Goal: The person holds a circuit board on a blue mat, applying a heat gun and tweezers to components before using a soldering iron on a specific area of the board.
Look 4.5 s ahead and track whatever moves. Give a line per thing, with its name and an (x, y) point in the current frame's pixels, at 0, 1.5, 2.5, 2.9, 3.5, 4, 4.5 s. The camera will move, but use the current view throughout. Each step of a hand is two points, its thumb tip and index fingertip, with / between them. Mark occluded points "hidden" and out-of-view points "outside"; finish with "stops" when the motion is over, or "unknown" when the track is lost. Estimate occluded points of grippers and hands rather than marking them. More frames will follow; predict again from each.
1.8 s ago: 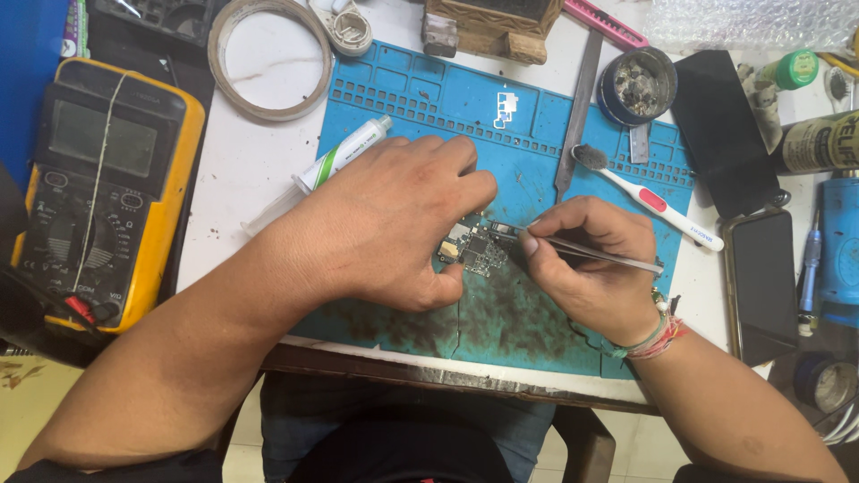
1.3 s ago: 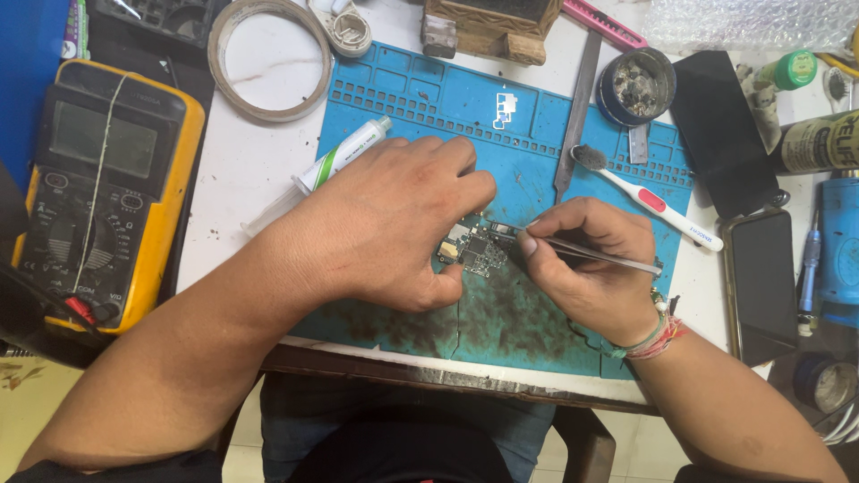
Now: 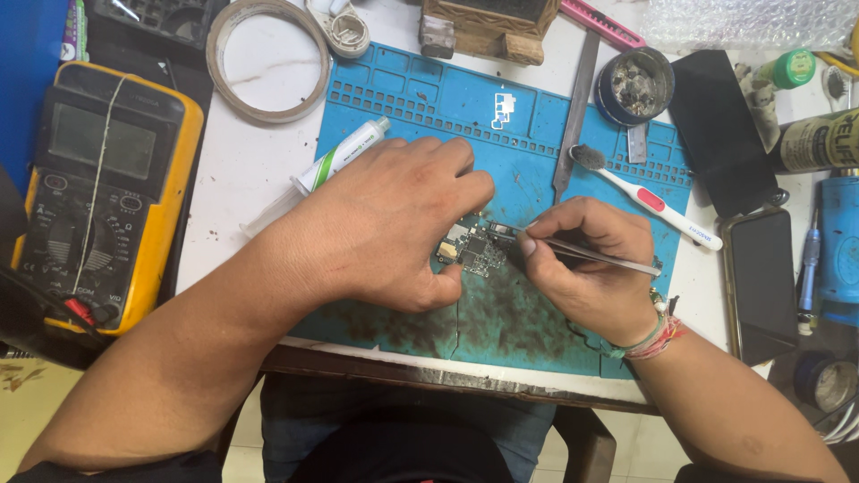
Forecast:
metal tweezers: (577, 250) (578, 247) (592, 214) (623, 198) (582, 234) (568, 254) (567, 254)
left hand: (442, 271)/(451, 209) (444, 269)/(450, 210) (503, 236)/(479, 223) (497, 232)/(453, 205) (446, 274)/(453, 204) stops
right hand: (527, 242)/(535, 235) (531, 239)/(539, 233) (557, 216)/(561, 204) (600, 194)/(605, 195) (535, 222)/(546, 206) (525, 252)/(527, 243) (525, 251)/(528, 241)

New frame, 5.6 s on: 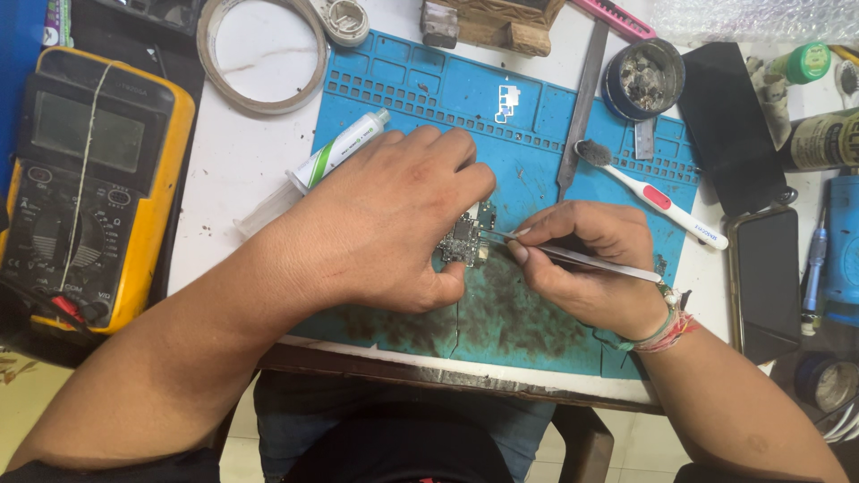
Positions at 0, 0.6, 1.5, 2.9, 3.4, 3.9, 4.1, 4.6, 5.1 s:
right hand: (524, 252)/(527, 243) (522, 249)/(528, 240) (527, 237)/(535, 225) (523, 248)/(523, 235) stops

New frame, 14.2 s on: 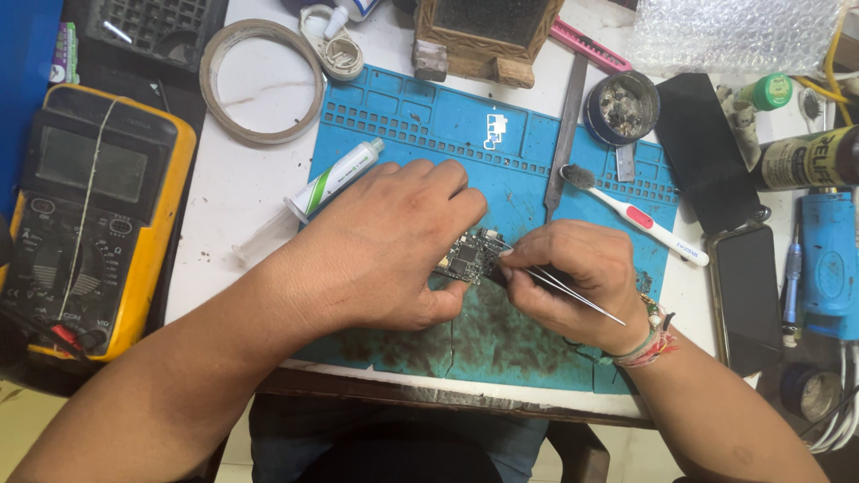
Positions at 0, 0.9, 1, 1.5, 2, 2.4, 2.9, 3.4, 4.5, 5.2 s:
metal tweezers: (556, 283) (554, 283) (554, 285) (555, 285) (570, 269) (583, 275) (589, 252) (574, 259) (550, 289) (557, 288)
left hand: (456, 292)/(453, 225) (455, 293)/(453, 226) (455, 292)/(454, 225) (456, 292)/(455, 225) (481, 281)/(470, 222) (488, 246)/(471, 234) (457, 301)/(426, 242) (453, 302)/(457, 226) stops
right hand: (510, 276)/(509, 259) (510, 276)/(508, 261) (510, 277)/(508, 260) (511, 277)/(510, 261) (526, 256)/(531, 244) (557, 262)/(558, 251) (567, 242)/(573, 221) (536, 238)/(543, 230) (501, 280)/(509, 265) (513, 271)/(521, 258)

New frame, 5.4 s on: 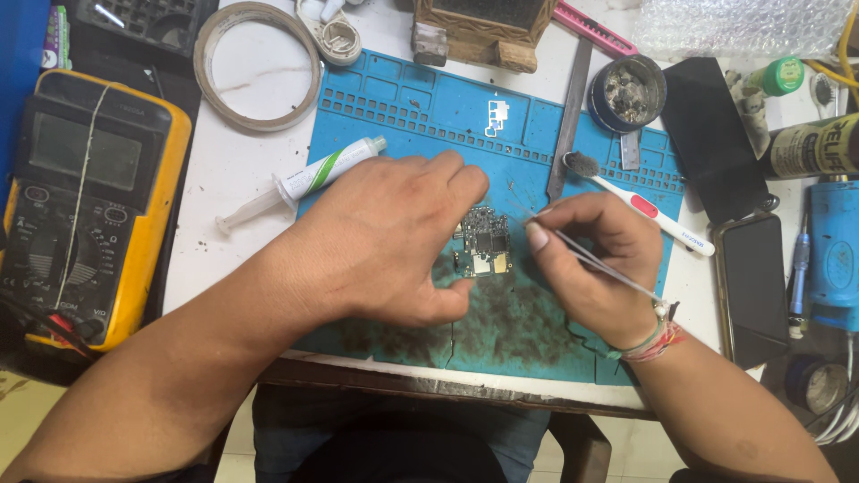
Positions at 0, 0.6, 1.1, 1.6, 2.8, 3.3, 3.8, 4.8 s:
metal tweezers: (588, 258) (576, 271) (572, 285) (561, 284) stops
left hand: (455, 287)/(456, 203) (447, 274)/(453, 207) (450, 274)/(454, 221) unknown
right hand: (540, 234)/(550, 222) (527, 259)/(537, 250) (523, 274)/(527, 265) (511, 275)/(515, 264) stops

